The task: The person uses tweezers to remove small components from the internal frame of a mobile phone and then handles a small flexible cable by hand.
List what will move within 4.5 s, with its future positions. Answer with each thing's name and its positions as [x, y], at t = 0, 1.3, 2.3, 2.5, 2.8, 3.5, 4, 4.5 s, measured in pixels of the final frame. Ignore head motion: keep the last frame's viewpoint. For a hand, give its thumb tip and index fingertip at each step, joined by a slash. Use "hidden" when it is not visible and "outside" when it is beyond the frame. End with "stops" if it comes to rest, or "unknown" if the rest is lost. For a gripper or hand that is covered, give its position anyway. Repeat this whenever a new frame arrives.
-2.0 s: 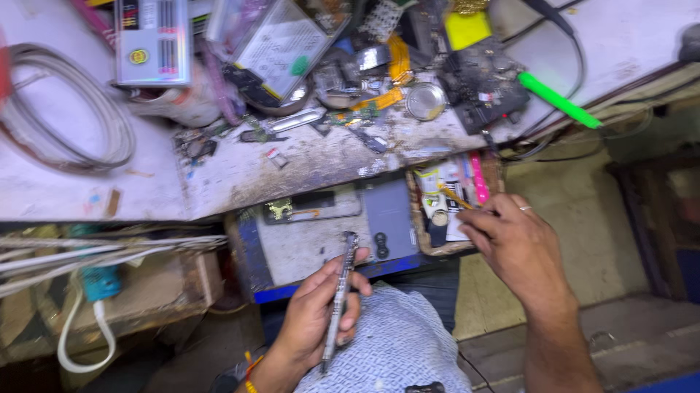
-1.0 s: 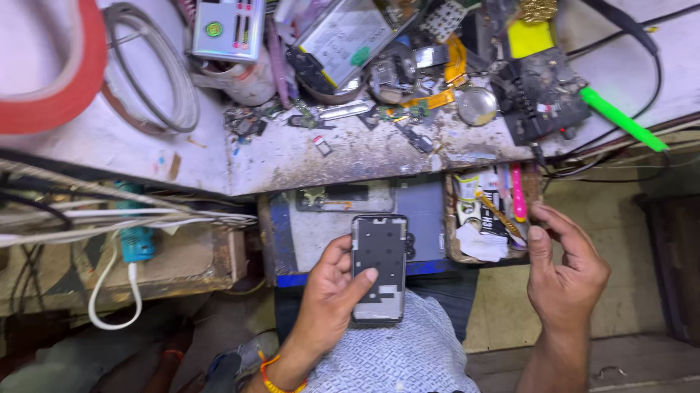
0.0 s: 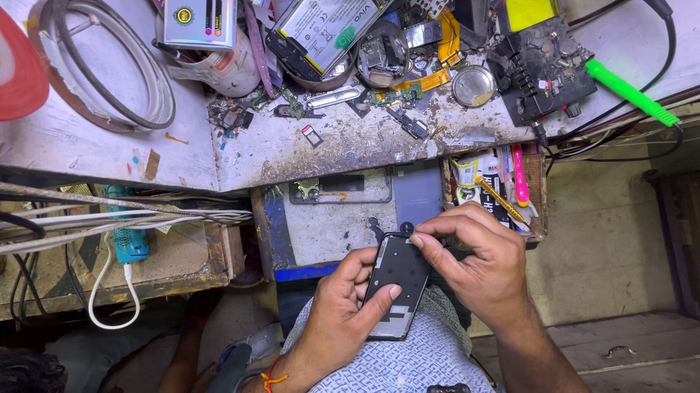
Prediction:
phone internal frame with black and silver plate: [397, 286] [393, 280] [387, 277] [388, 280] [400, 289] [425, 307] [444, 321] [447, 322]
left hand: [395, 289]/[391, 258] [394, 294]/[390, 257] [389, 289]/[379, 250] [385, 288]/[380, 250] [393, 297]/[390, 261] [431, 333]/[432, 286] [427, 323]/[420, 264] [428, 322]/[430, 264]
right hand: [418, 238]/[425, 226] [424, 246]/[430, 234] [420, 237]/[424, 231] [474, 237]/[475, 234] [649, 259]/[619, 261] [570, 296]/[597, 247] [474, 285]/[467, 259] [486, 288]/[480, 257]

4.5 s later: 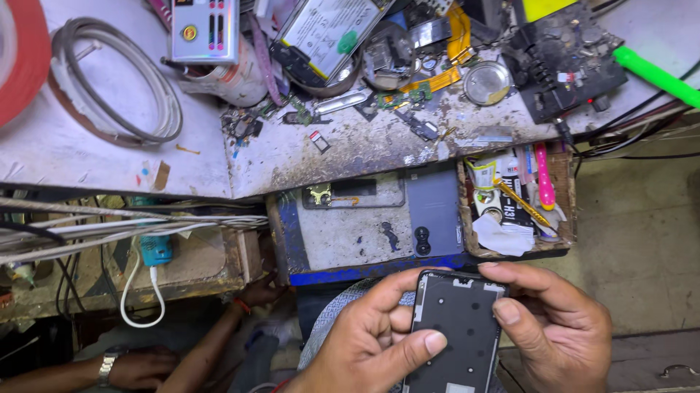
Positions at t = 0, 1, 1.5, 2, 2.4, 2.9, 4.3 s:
phone internal frame with black and silver plate: [454, 342] [327, 287] [370, 256] [379, 244] [371, 248] stops
gold-handled craft knife: [521, 202] [521, 202] [521, 202] [521, 202] [536, 206] [672, 197] [514, 194]
left hand: [434, 341]/[440, 279] [305, 274]/[308, 235] [377, 291]/[381, 230] [397, 276]/[388, 219] [387, 292]/[379, 258] [347, 315]/[344, 304] [361, 285]/[337, 232]
right hand: [501, 306]/[496, 272] [416, 337]/[414, 309] [419, 324]/[420, 302] [554, 251]/[560, 239] [557, 219]/[570, 201] [636, 210]/[647, 206] [604, 228]/[605, 211]

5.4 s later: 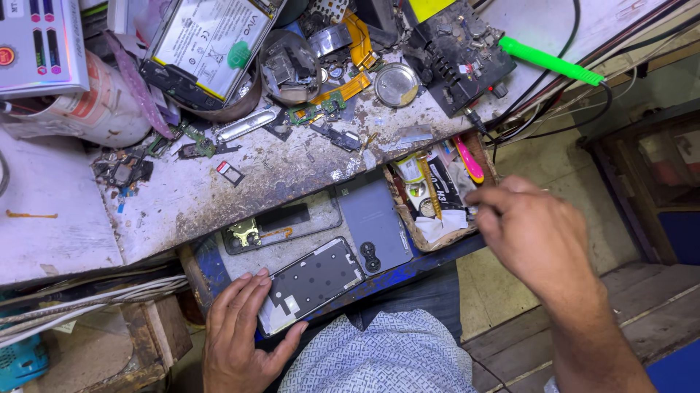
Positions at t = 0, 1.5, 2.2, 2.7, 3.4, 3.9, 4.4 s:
metal tweezers: hidden [465, 174] [469, 259] [288, 338] [281, 339] [311, 322] [350, 289]
left hand: [301, 325]/[266, 280] [292, 331]/[249, 288] [277, 341]/[195, 305] [280, 348]/[195, 301] [279, 346]/[195, 302] [284, 345]/[221, 304] [286, 349]/[246, 297]
right hand: [483, 210]/[473, 199] [489, 216]/[459, 192] [433, 263]/[433, 256] [262, 326]/[259, 321] [254, 329]/[245, 324] [284, 309]/[273, 300] [322, 273]/[320, 264]

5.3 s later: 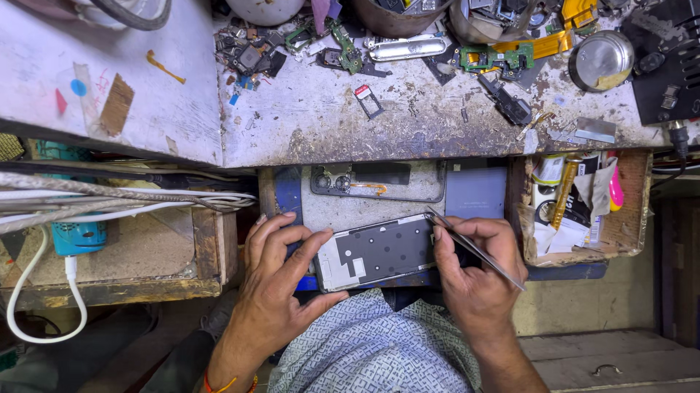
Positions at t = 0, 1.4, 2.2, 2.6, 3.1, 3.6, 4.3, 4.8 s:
metal tweezers: [477, 251] [448, 230] [370, 239] [381, 231] [367, 241] [371, 243] [479, 233] [496, 262]
left hand: [345, 303]/[329, 233] [337, 300]/[320, 231] [337, 299]/[298, 218] [335, 298]/[296, 217] [336, 299]/[295, 218] [333, 297]/[295, 221] [336, 299]/[308, 228] [334, 291]/[282, 212]
right hand: [445, 229]/[466, 227] [403, 227]/[416, 219] [338, 242]/[350, 232] [346, 234]/[361, 225] [334, 239]/[352, 231] [333, 242]/[349, 233] [433, 221]/[453, 222] [448, 242]/[466, 239]

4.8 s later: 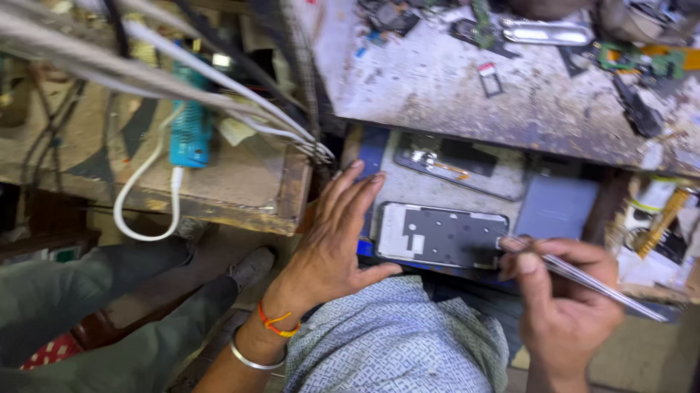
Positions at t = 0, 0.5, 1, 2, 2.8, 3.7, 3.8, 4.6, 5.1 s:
metal tweezers: [585, 281] [440, 228] [436, 225] [416, 232] [422, 242] [436, 266] [448, 269] [473, 289] [491, 285]
left hand: [396, 270]/[374, 179] [390, 268]/[371, 178] [389, 272]/[372, 179] [391, 277]/[374, 181] [391, 274]/[376, 183] [393, 273]/[378, 188] [394, 273]/[377, 189] [393, 275]/[379, 194] [392, 274]/[378, 194]
right hand: [533, 249]/[554, 251] [412, 218]/[416, 210] [407, 214]/[414, 208] [400, 239]/[400, 232] [414, 251]/[415, 246] [423, 272]/[420, 261] [433, 270]/[426, 259] [460, 277]/[441, 272] [482, 284]/[464, 273]

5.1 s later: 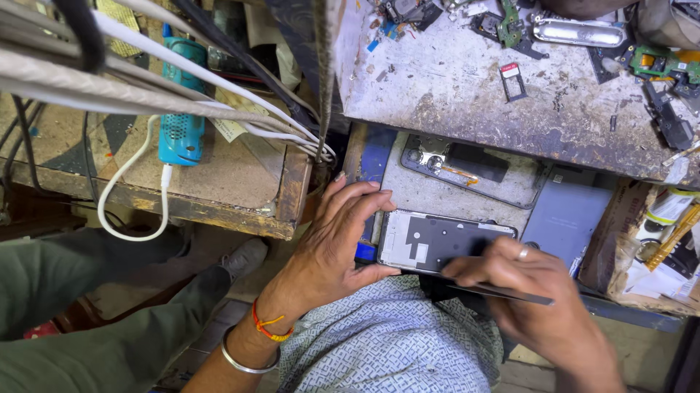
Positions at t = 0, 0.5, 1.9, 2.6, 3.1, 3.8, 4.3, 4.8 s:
phone internal frame with black and silver plate: [446, 246] [459, 246] [459, 249] [494, 275] [416, 264] [463, 250] [456, 250] [454, 252]
metal tweezers: [500, 293] [500, 301] [522, 319] [541, 354] [496, 349] [551, 286] [537, 290] [562, 287]
left hand: [396, 276]/[387, 194] [400, 278]/[392, 201] [398, 279]/[391, 202] [464, 304]/[503, 235] [387, 263]/[391, 224] [435, 321]/[447, 280] [438, 316]/[426, 285] [420, 290]/[404, 217]
right hand: [489, 290]/[473, 279] [489, 298]/[474, 283] [517, 310]/[503, 299] [513, 351]/[520, 342] [473, 347]/[458, 350] [522, 274]/[516, 266] [520, 277]/[534, 273] [563, 290]/[552, 275]

